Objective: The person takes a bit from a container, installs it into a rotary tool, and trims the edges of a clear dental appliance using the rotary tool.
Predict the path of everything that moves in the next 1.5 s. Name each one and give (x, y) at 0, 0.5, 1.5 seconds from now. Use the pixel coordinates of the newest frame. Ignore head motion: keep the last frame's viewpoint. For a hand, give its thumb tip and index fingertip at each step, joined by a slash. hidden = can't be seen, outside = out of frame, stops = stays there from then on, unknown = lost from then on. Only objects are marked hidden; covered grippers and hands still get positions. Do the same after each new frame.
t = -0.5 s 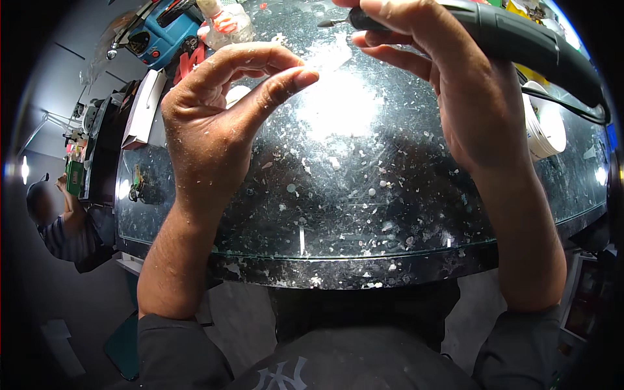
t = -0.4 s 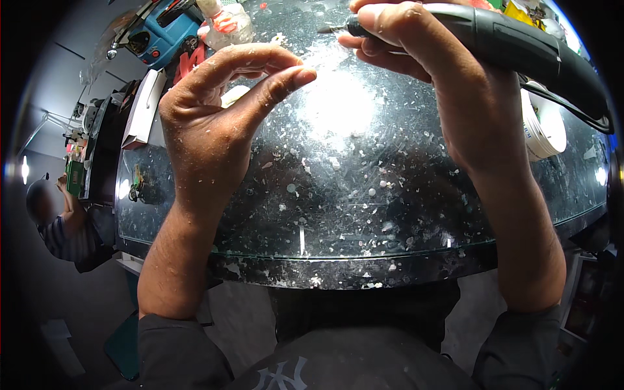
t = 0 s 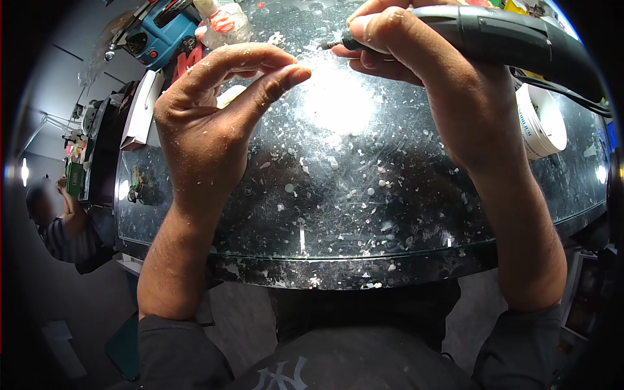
dark gray rotary tool: (486, 34) (482, 39) (458, 50)
left hand: (288, 83)/(279, 60) (289, 84)/(280, 61) (290, 91)/(284, 43)
right hand: (372, 30)/(354, 1) (367, 39)/(344, 6) (331, 28)/outside

